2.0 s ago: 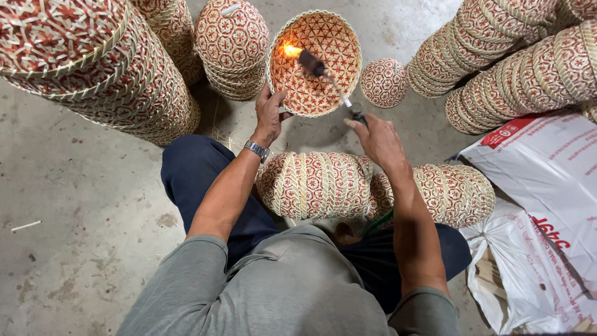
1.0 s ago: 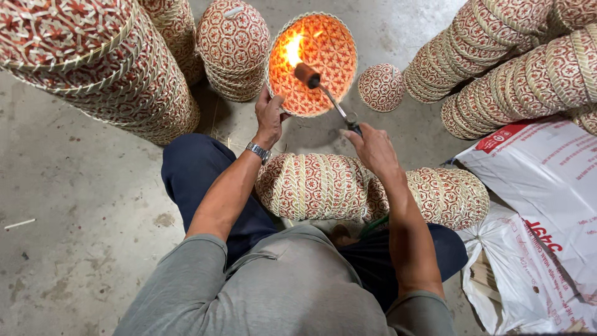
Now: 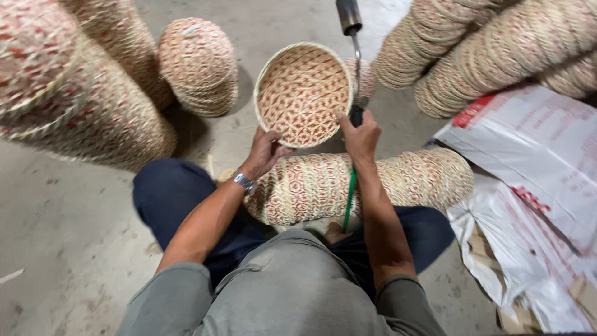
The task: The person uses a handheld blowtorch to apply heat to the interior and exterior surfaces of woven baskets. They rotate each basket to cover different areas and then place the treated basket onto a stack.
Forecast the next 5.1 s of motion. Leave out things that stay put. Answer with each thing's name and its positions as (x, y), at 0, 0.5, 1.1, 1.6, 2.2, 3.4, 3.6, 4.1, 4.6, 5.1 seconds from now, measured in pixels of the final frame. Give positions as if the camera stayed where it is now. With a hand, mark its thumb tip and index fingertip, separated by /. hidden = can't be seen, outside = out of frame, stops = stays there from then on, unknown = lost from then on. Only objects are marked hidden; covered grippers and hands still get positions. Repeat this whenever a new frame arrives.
red and cream woven basket: (303, 95) (311, 135) (294, 90) (267, 73) (250, 67) (265, 69) (262, 67) (270, 93) (261, 82) (261, 90)
blowtorch with green hose: (357, 61) (351, 75) (304, 114) (303, 119) (321, 119) (325, 120) (342, 114) (324, 96) (358, 107) (348, 111)
left hand: (277, 131)/(277, 118) (274, 131)/(279, 127) (265, 119)/(262, 109) (248, 111)/(228, 94) (242, 109)/(212, 90) (237, 98)/(235, 92) (232, 91)/(230, 86) (231, 83)/(229, 86) (230, 55)/(241, 43) (257, 73)/(247, 55)
right hand: (339, 113)/(352, 120) (352, 124)/(359, 127) (324, 142)/(329, 140) (320, 148)/(328, 148) (337, 146)/(344, 152) (340, 151)/(348, 159) (354, 148)/(358, 161) (340, 131)/(345, 144) (375, 142)/(376, 159) (366, 147)/(368, 164)

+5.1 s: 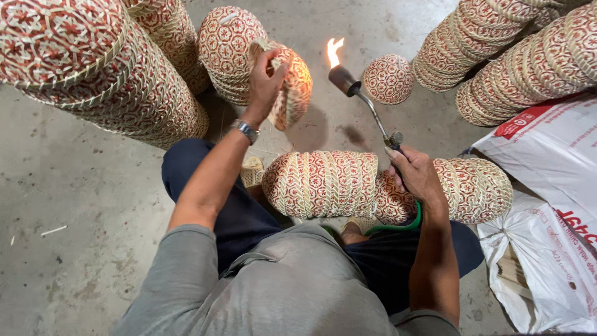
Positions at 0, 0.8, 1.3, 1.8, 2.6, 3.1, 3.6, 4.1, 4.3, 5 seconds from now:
red and cream woven basket: (287, 84) (282, 80) (272, 62) (265, 44) (261, 46) (266, 57) (280, 62) (262, 58) (270, 58) (300, 61)
blowtorch with green hose: (374, 113) (369, 107) (381, 104) (362, 116) (355, 119) (376, 102) (351, 105) (354, 124) (377, 105) (401, 64)
left hand: (285, 67)/(278, 49) (253, 60)/(260, 68) (218, 47)/(231, 40) (209, 46)/(226, 34) (210, 42)/(221, 36) (225, 44)/(233, 56) (249, 61)/(256, 65) (215, 54)/(231, 45) (222, 49)/(235, 46) (313, 117)/(325, 101)
right hand: (390, 151)/(390, 169) (389, 141)/(388, 157) (405, 141)/(403, 158) (388, 149)/(389, 164) (386, 151)/(390, 168) (397, 134)/(397, 149) (377, 135)/(385, 153) (382, 150)/(389, 165) (402, 134)/(404, 151) (384, 112)/(392, 126)

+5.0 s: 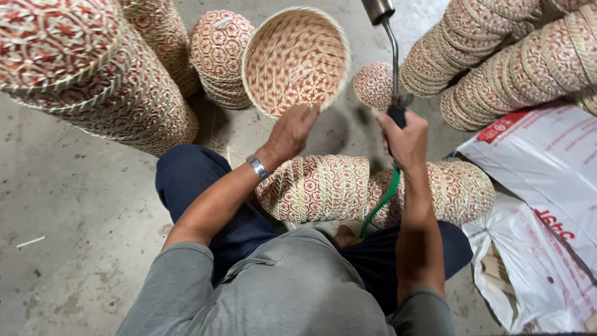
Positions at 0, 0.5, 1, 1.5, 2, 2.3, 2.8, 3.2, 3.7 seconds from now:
red and cream woven basket: (296, 62) (346, 82) (336, 87) (343, 85) (319, 79) (289, 70) (260, 40) (229, 20) (221, 31)
blowtorch with green hose: (395, 65) (425, 71) (414, 75) (425, 73) (414, 81) (364, 117) (370, 107) (389, 89) (377, 84)
left hand: (308, 117)/(320, 101) (314, 136)/(331, 122) (327, 129)/(313, 114) (331, 130)/(290, 106) (313, 126)/(315, 123) (272, 77)/(273, 77) (210, 50)/(222, 39) (197, 41)/(203, 35) (191, 53)/(198, 47)
right hand: (378, 111)/(386, 125) (389, 98)/(392, 111) (376, 104)/(380, 117) (382, 110)/(387, 122) (398, 117)/(394, 134) (386, 152)/(388, 168) (389, 142)/(392, 159) (398, 124)/(397, 143) (387, 117)/(390, 136)

